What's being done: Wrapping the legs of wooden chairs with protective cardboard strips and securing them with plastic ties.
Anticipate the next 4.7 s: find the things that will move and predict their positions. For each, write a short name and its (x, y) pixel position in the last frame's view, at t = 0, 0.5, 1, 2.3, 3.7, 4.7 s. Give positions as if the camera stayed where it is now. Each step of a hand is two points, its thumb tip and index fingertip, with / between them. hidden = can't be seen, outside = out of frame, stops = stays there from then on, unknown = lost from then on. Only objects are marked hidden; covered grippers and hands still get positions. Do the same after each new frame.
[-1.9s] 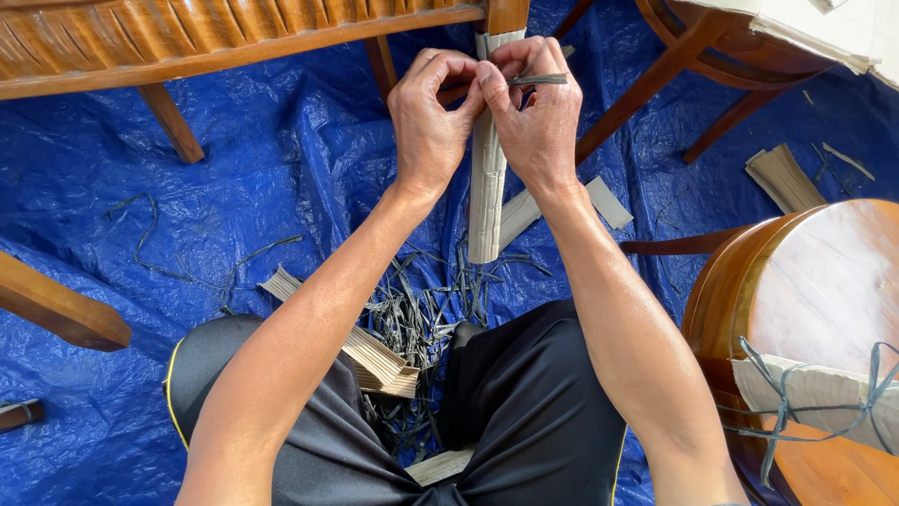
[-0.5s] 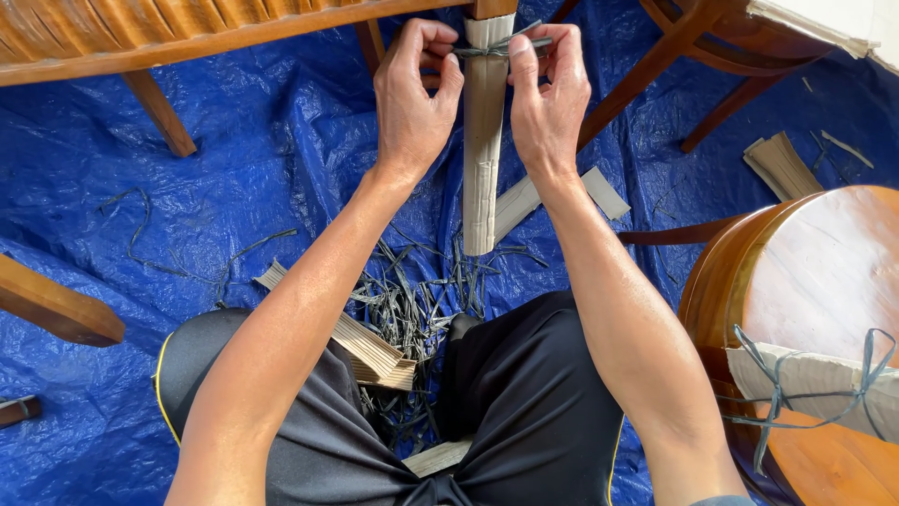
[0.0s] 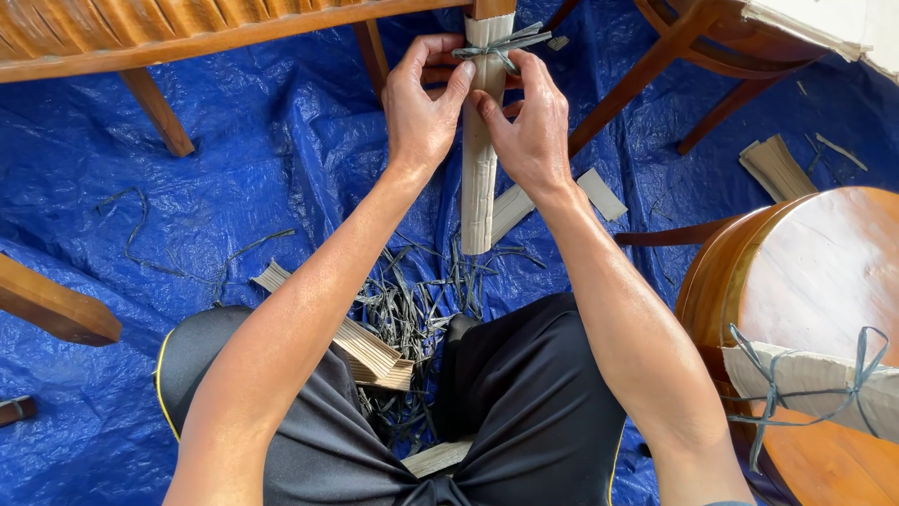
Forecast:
gray-green plastic tie: (494, 49) (495, 45) hidden (505, 42) (505, 67) (504, 44)
left hand: (474, 64)/(464, 47) (464, 76)/(457, 57) (459, 245)/(456, 233) (484, 69)/(466, 38) (493, 56)/(479, 52) (491, 45)/(474, 46)
right hand: (477, 95)/(500, 55) (475, 93)/(505, 47) (473, 148)/(493, 126) (505, 55)/(516, 53) (510, 61)/(509, 38) (513, 39)/(508, 25)

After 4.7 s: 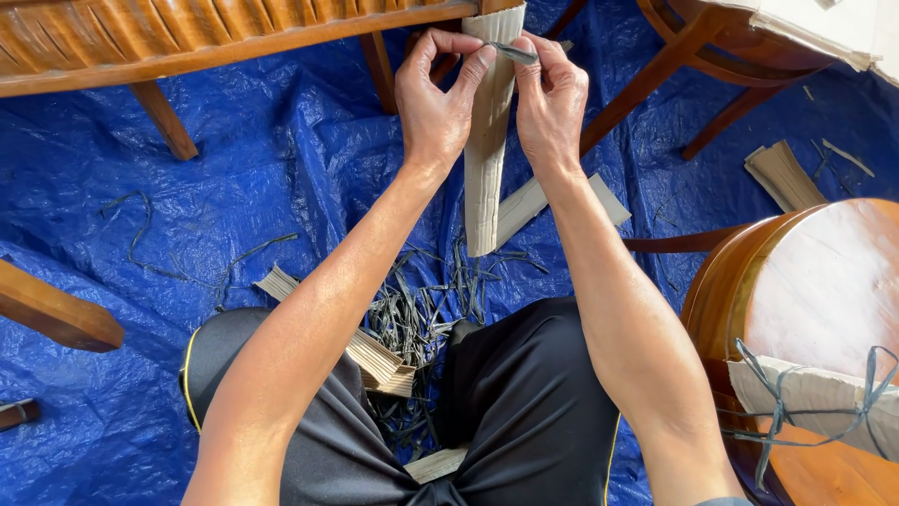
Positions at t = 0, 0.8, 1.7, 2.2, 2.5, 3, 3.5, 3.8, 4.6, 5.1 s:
gray-green plastic tie: (506, 51) (507, 62) (522, 54) (536, 79) (524, 93) (488, 80) (467, 68) (397, 19) (479, 39) (488, 33)
left hand: (493, 52)/(475, 52) (493, 60)/(479, 61) (496, 58)/(477, 63) (477, 50)/(465, 50) (478, 46)/(470, 30) (475, 47)/(467, 33) (484, 69)/(484, 49) (509, 42)/(512, 20) (480, 72)/(470, 30) (463, 47)/(469, 32)
right hand: (515, 46)/(509, 31) (512, 29)/(478, 43) (550, 14)/(539, 42) (507, 56)/(514, 55) (494, 57)/(499, 47) (482, 53)/(490, 42) (489, 49)/(492, 33) (473, 61)/(479, 57) (488, 31)/(482, 44) (493, 33)/(490, 50)

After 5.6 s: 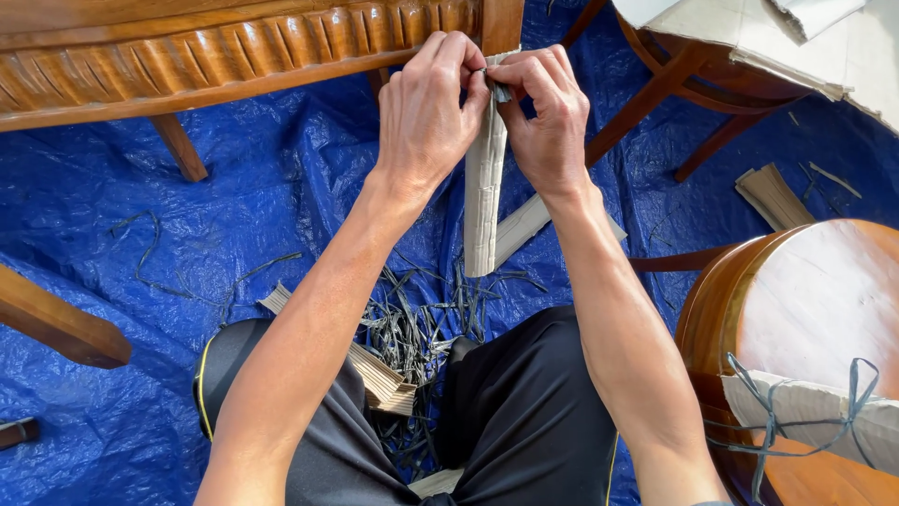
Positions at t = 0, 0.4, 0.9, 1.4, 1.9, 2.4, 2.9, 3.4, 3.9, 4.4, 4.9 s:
gray-green plastic tie: (496, 84) (498, 80) (499, 86) (485, 72) (499, 74) (496, 72) (506, 60) (507, 52) (479, 61) (521, 64) (522, 58)
left hand: (481, 71)/(471, 70) (493, 72)/(491, 94) (485, 60)/(491, 89) (434, 66)/(448, 68) (411, 49)/(424, 57) (446, 68)/(458, 88) (499, 67)/(495, 59) (499, 64)/(498, 60) (465, 59)/(468, 54) (509, 72)/(519, 47) (478, 77)/(485, 56)
right hand: (496, 82)/(493, 71) (486, 81)/(495, 72) (496, 83)/(500, 74) (500, 78)/(508, 78) (532, 63)/(537, 82) (527, 69)/(538, 82) (508, 71)/(514, 72) (532, 64)/(527, 60) (493, 73)/(502, 70) (492, 85)/(492, 72) (499, 66)/(501, 61)

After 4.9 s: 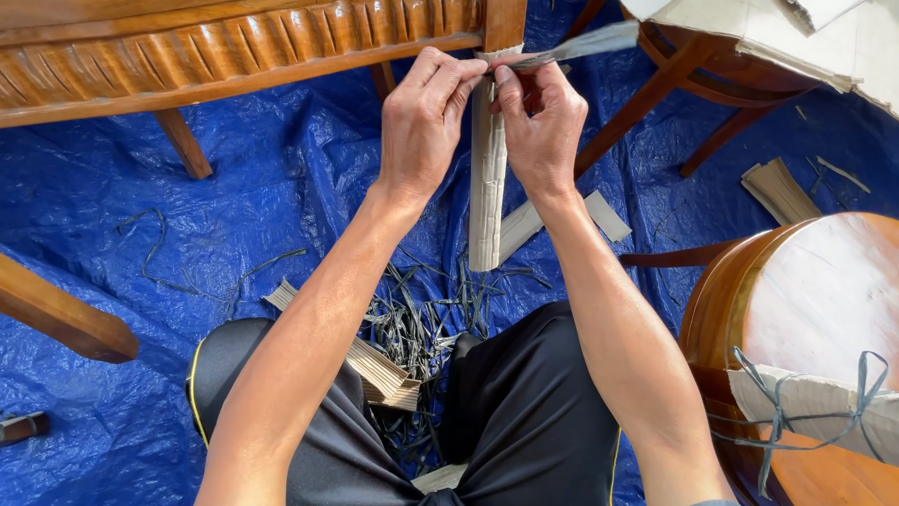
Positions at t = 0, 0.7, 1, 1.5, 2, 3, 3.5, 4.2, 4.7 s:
gray-green plastic tie: (523, 60) (513, 66) (511, 80) (499, 73) (499, 74) (496, 75) (496, 78) (496, 70) (495, 70)
left hand: (478, 80)/(485, 59) (486, 83)/(484, 72) (482, 77)/(482, 68) (479, 81)/(462, 69) (481, 84)/(477, 80) (480, 86)/(470, 74) (470, 86)/(459, 92) (476, 85)/(470, 84) (472, 85)/(462, 77)
right hand: (500, 69)/(501, 64) (504, 63)/(509, 59) (491, 76)/(497, 70) (492, 79)/(494, 79) (491, 80)/(490, 82) (524, 67)/(521, 82) (524, 67)/(518, 81) (545, 64)/(519, 81) (556, 65)/(521, 83)

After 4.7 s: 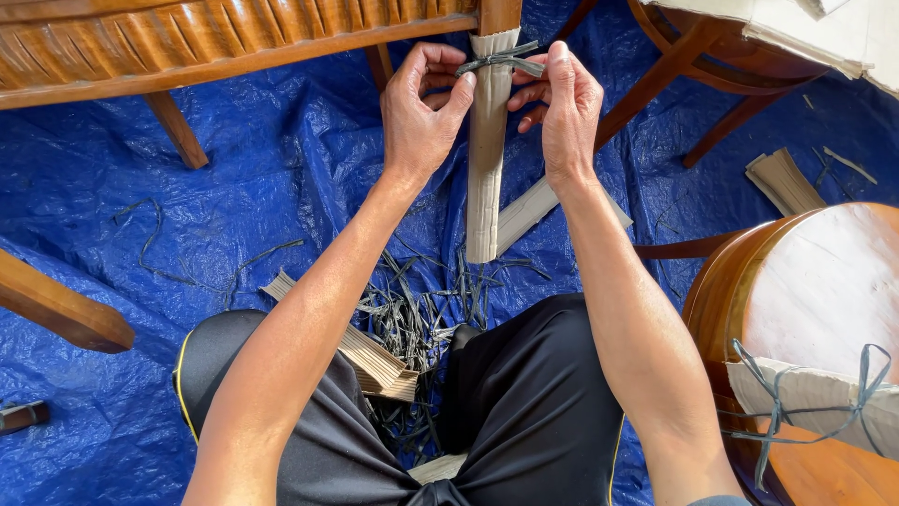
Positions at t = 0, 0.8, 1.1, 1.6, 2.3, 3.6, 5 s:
gray-green plastic tie: (497, 59) (511, 42) stops
gray-green plastic tie: hidden hidden hidden hidden (417, 261) hidden (538, 118)
left hand: (473, 73)/(464, 64) (571, 281)/(589, 268) outside (402, 261)/(401, 248) (424, 269)/(419, 254) (462, 79)/(476, 26) (421, 82)/(430, 87)
right hand: (559, 52)/(523, 72) (520, 115)/(518, 130) (540, 123)/(531, 133) (555, 103)/(569, 128) (548, 134)/(566, 149) (522, 74)/(519, 69) (548, 102)/(521, 84)

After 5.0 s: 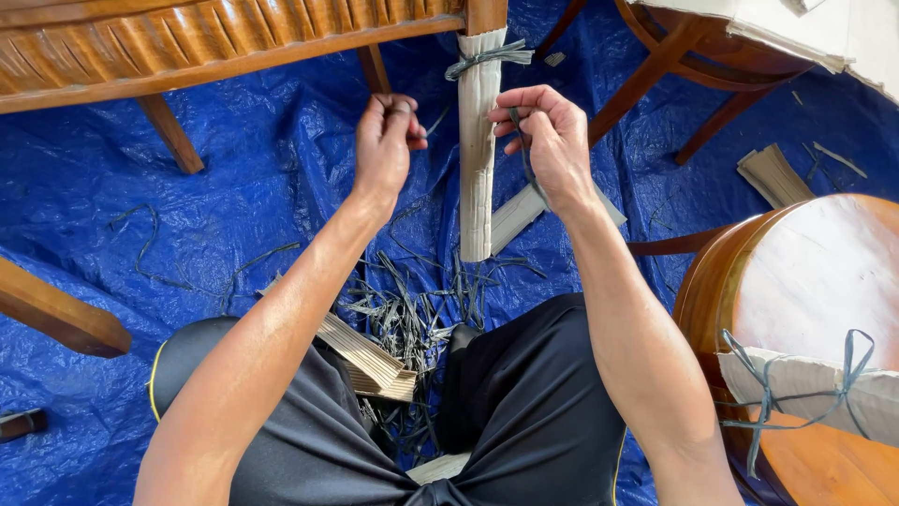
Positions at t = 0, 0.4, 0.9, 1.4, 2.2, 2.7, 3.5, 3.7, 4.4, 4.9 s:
gray-green plastic tie: (520, 134) (493, 106) (467, 80) (506, 98) (505, 118) (482, 95) (484, 91) (479, 90) (496, 85) (496, 80)
left hand: (402, 100)/(412, 104) (422, 90)/(427, 95) (474, 121)/(473, 119) (489, 82)/(490, 76) (485, 100)/(484, 121) (446, 88)/(446, 94) (433, 78)/(438, 83) (435, 82)/(439, 87) (491, 88)/(487, 78) (479, 103)/(478, 86)
right hand: (529, 119)/(501, 101) (486, 113)/(486, 106) (486, 97)/(483, 78) (485, 108)/(485, 105) (488, 112)/(499, 105) (512, 91)/(517, 100) (502, 90)/(499, 87) (494, 88)/(501, 87) (484, 95)/(487, 93) (493, 73)/(507, 80)

